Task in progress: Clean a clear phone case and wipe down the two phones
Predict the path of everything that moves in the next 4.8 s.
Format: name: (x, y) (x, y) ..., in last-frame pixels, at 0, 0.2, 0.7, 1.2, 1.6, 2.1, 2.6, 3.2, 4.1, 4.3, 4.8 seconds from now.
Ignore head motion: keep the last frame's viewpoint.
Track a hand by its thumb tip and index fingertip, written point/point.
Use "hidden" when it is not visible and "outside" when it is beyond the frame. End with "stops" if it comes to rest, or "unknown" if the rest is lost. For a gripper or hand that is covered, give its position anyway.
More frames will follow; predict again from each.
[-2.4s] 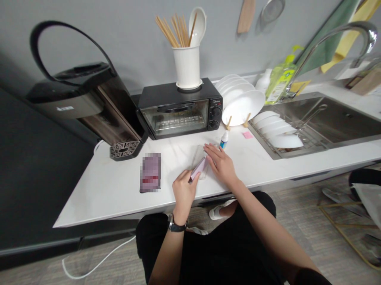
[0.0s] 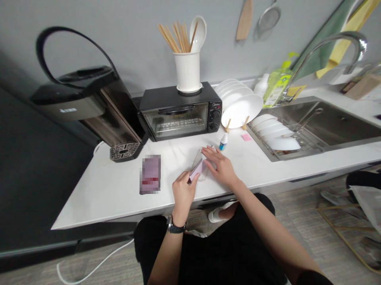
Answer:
light grey cleaning wipe: (210, 154) (207, 156) (202, 160) (193, 174) (210, 153) (193, 175) (202, 161) (209, 155) (200, 163) (193, 174) (195, 167)
left hand: (198, 174)/(196, 177) (196, 174)/(196, 177) (196, 175)/(196, 177) (192, 178)/(196, 178) (198, 174)/(196, 176) (191, 179)/(196, 178) (196, 175)/(197, 177) (198, 174)/(196, 177) (193, 176)/(196, 178) (190, 180)/(195, 179) (191, 177)/(194, 179)
right hand: (205, 161)/(200, 151) (202, 165)/(196, 153) (201, 168)/(194, 157) (189, 188)/(184, 169) (205, 160)/(199, 150) (189, 188)/(181, 173) (200, 168)/(196, 157) (206, 158)/(201, 151) (195, 175)/(189, 162) (184, 192)/(177, 174) (191, 177)/(185, 167)

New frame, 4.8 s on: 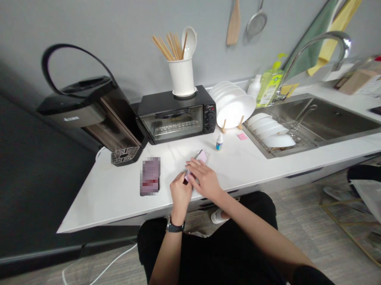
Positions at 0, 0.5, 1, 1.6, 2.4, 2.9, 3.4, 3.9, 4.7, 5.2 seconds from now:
lilac smartphone: (195, 166) (198, 168) (194, 161) (194, 158) stops
light grey cleaning wipe: (192, 167) (212, 157) (213, 160) (197, 153) (200, 148) (203, 151) (192, 153) (188, 159) (203, 152) (194, 153)
left hand: (189, 177)/(192, 179) (192, 170)/(191, 180) (197, 160)/(198, 161) (197, 159)/(198, 161) (197, 156)/(197, 162) (198, 155)/(196, 162) (195, 157)/(195, 161) (194, 158)/(197, 159) (198, 155)/(195, 164) (197, 157)/(197, 160)
right hand: (189, 176)/(182, 168) (216, 156)/(205, 153) (216, 153)/(210, 149) (201, 158)/(189, 154) (203, 153)/(190, 145) (205, 150)/(193, 144) (199, 154)/(186, 150) (190, 161)/(178, 159) (204, 150)/(192, 143) (198, 154)/(187, 151)

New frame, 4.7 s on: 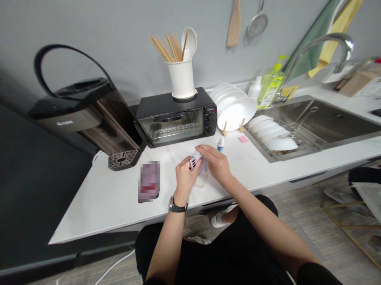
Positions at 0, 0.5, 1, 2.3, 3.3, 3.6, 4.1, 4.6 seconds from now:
lilac smartphone: (195, 160) (195, 161) (194, 161) (195, 161) (206, 163) (203, 172) (198, 177) (198, 178)
light grey cleaning wipe: (204, 157) (195, 158) (189, 164) (195, 157) (216, 175) (213, 185) (224, 174) (222, 176)
left hand: (199, 160)/(196, 169) (198, 162)/(198, 165) (197, 164)/(199, 162) (199, 161)/(198, 164) (199, 181)/(202, 160) (195, 191)/(199, 169) (195, 182)/(199, 181) (192, 180)/(184, 176)
right hand: (205, 155)/(193, 148) (199, 160)/(187, 157) (190, 169)/(180, 169) (198, 165)/(185, 156) (213, 169)/(206, 162) (209, 177)/(202, 174) (233, 164)/(230, 159) (222, 172)/(216, 163)

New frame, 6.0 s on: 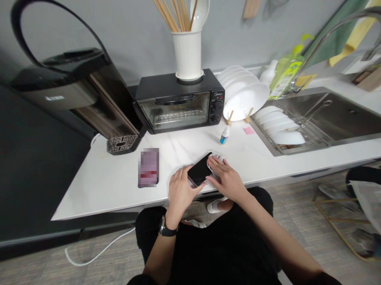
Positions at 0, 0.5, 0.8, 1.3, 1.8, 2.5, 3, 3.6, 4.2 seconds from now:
light grey cleaning wipe: (213, 162) (198, 178) (213, 163) (198, 177) (203, 163) (207, 162) (205, 178) (196, 175) (205, 162)
left hand: (202, 182)/(196, 166) (190, 178)/(192, 167) (202, 181)/(193, 166) (190, 180)/(190, 164) (196, 180)/(194, 164) (200, 180)/(195, 165) (194, 182)/(191, 165) (190, 180)/(190, 165) (197, 180)/(191, 167)
right hand: (207, 177)/(203, 159) (188, 204)/(187, 175) (204, 175)/(203, 155) (189, 201)/(187, 175) (194, 176)/(195, 157) (202, 168)/(205, 154) (198, 194)/(196, 173) (186, 196)/(187, 172) (197, 172)/(199, 157)

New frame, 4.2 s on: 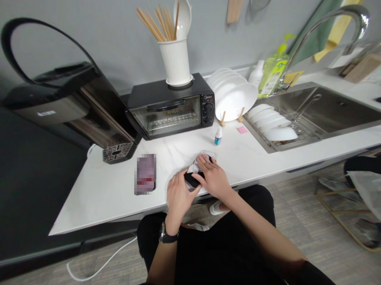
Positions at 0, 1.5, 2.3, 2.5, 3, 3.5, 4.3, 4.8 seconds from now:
light grey cleaning wipe: (200, 165) (197, 168) (194, 170) (195, 183) (197, 166) (205, 169) (203, 166) (198, 182)
right hand: (193, 175)/(194, 160) (192, 179)/(194, 160) (186, 186)/(188, 165) (188, 205)/(185, 181) (189, 179)/(194, 161) (202, 177)/(201, 160) (200, 173)/(201, 157) (194, 200)/(188, 178)

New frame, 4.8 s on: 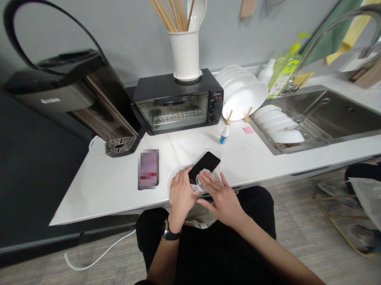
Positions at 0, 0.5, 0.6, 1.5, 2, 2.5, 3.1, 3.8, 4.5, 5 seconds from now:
light grey cleaning wipe: (202, 180) (195, 171) (196, 180) (205, 178) (196, 178) (199, 164) (202, 162) (201, 162) (228, 161) (229, 163)
left hand: (196, 182)/(193, 168) (192, 181)/(192, 169) (191, 181)/(192, 169) (199, 183)/(192, 169) (193, 181)/(191, 170) (193, 182)/(191, 171) (195, 181)/(194, 171) (194, 181)/(194, 170) (200, 181)/(194, 166) (212, 181)/(202, 168)
right hand: (198, 198)/(193, 176) (189, 188)/(188, 165) (188, 200)/(187, 174) (203, 189)/(201, 168) (188, 199)/(190, 174) (192, 176)/(194, 158) (193, 174)/(198, 157) (192, 175)/(194, 156) (232, 160)/(223, 152) (226, 161)/(222, 152)

